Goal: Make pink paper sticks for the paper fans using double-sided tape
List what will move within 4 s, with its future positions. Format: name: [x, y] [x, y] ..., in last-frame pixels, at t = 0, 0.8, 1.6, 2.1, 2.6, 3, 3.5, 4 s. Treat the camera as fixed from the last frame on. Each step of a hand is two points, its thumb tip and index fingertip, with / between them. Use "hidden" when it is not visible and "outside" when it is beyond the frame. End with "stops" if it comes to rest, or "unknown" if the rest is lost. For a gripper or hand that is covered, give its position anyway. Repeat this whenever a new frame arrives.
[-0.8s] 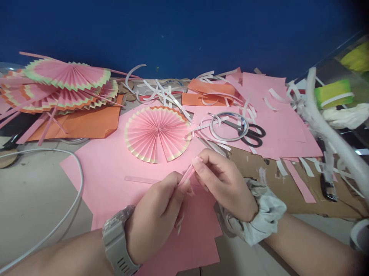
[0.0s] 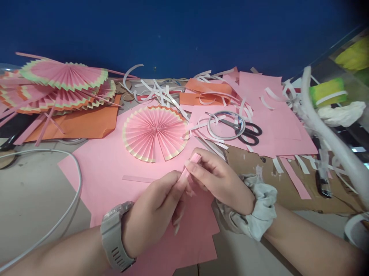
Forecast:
folded pink paper stick: [185, 175] [187, 174] [188, 171] [192, 169] [192, 165] [195, 163] [200, 160] [205, 155]
right hand: [185, 164]/[196, 176] [183, 173]/[191, 190] [184, 167]/[197, 182] [186, 166]/[195, 182] [183, 171]/[191, 184] [184, 169]/[191, 184] [186, 169]/[196, 184] [186, 168]/[198, 184]

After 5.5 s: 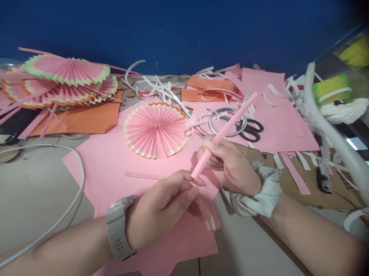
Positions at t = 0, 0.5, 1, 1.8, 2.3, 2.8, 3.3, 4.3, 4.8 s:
folded pink paper stick: [224, 133] [213, 136] [221, 133] [227, 140] [213, 150] [216, 154] [210, 139] [203, 142] [184, 152]
left hand: [195, 184]/[205, 192] [196, 180]/[192, 201] [194, 177]/[194, 194] [195, 180]/[195, 197] [198, 184]/[193, 201] [200, 184]/[196, 199] [196, 178]/[193, 195] [185, 169]/[187, 187] [182, 178]/[183, 184]
right hand: [202, 142]/[218, 160] [188, 163]/[194, 181] [185, 171]/[197, 187] [185, 172]/[197, 189] [204, 140]/[218, 157] [232, 112]/[239, 139] [200, 139]/[213, 161] [194, 156]/[201, 176] [188, 169]/[195, 179]

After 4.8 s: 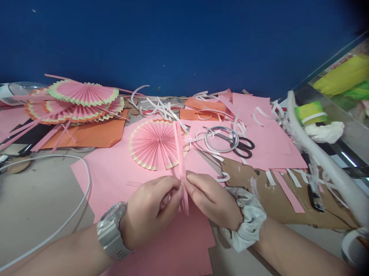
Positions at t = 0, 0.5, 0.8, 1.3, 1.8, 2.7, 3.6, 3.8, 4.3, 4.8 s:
folded pink paper stick: [181, 167] [177, 168] [183, 163] [177, 163] [177, 167] [208, 149] [214, 154] [211, 156] [216, 165] [215, 165]
left hand: [179, 192]/[180, 198] [176, 191]/[178, 200] [177, 202]/[180, 202] [175, 200]/[178, 206] [173, 200]/[175, 208] [184, 186]/[183, 197] [182, 179]/[182, 194] [183, 182]/[184, 193] [171, 176]/[173, 173] [170, 179]/[174, 182]
right hand: [185, 183]/[191, 194] [183, 183]/[196, 194] [184, 179]/[198, 190] [182, 184]/[195, 196] [181, 184]/[193, 197] [185, 177]/[183, 185] [184, 176]/[184, 187] [185, 175]/[185, 185] [186, 171]/[186, 183] [189, 172]/[191, 186]

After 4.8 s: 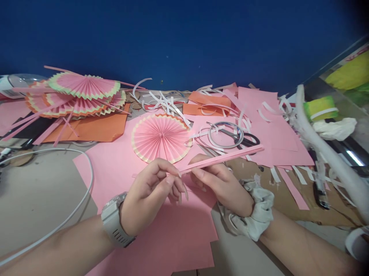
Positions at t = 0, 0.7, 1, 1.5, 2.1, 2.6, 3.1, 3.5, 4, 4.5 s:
folded pink paper stick: [220, 160] [222, 168] [221, 162] [203, 150] [200, 155] [197, 162] [196, 165] [187, 173] stops
left hand: [174, 174]/[178, 177] [175, 170]/[178, 172] [185, 176]/[185, 186] [185, 175]/[182, 184] [187, 177]/[192, 185] [189, 176]/[189, 189] [188, 179]/[184, 194] [189, 182]/[185, 195] [187, 178]/[186, 194] [185, 176]/[183, 192]
right hand: [193, 166]/[195, 181] [191, 168]/[196, 181] [188, 171]/[191, 181] [191, 165]/[190, 173] [211, 145]/[206, 158] [185, 171]/[190, 177] [196, 156]/[202, 167] [181, 179]/[186, 180] [185, 168]/[191, 175] [184, 168]/[191, 177]

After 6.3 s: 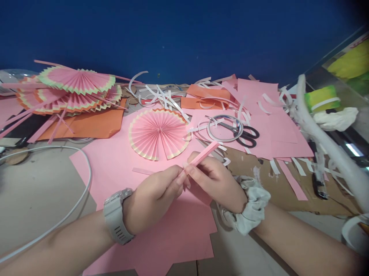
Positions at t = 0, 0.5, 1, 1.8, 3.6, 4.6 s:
folded pink paper stick: [188, 169] [200, 163] [207, 159] [205, 168] [209, 169] [193, 192]
left hand: [183, 176]/[182, 193] [189, 178]/[189, 202] [189, 183]/[202, 194] [196, 190]/[198, 213] [189, 182]/[199, 208] [200, 203]/[185, 219]
right hand: [183, 167]/[189, 182] [193, 158]/[200, 174] [214, 135]/[225, 152] [223, 132]/[228, 153] [215, 141]/[215, 166] [204, 150]/[203, 170]

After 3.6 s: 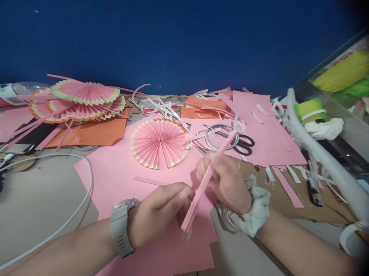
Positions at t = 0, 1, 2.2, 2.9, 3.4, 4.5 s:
folded pink paper stick: [208, 176] [193, 199] [202, 210] [192, 212] [190, 210] [82, 195]
flat pink paper strip: [161, 184] [161, 184] [161, 184] [161, 184] hidden [181, 217]
left hand: [189, 188]/[198, 214] [199, 209]/[185, 225] [204, 242]/[191, 188] [137, 227]/[134, 187] [168, 237]/[175, 195] [186, 266]/[189, 218]
right hand: [212, 150]/[213, 173] [202, 159]/[201, 177] [184, 188]/[197, 196] [181, 198]/[199, 201] [177, 205]/[195, 204] [202, 150]/[200, 138]

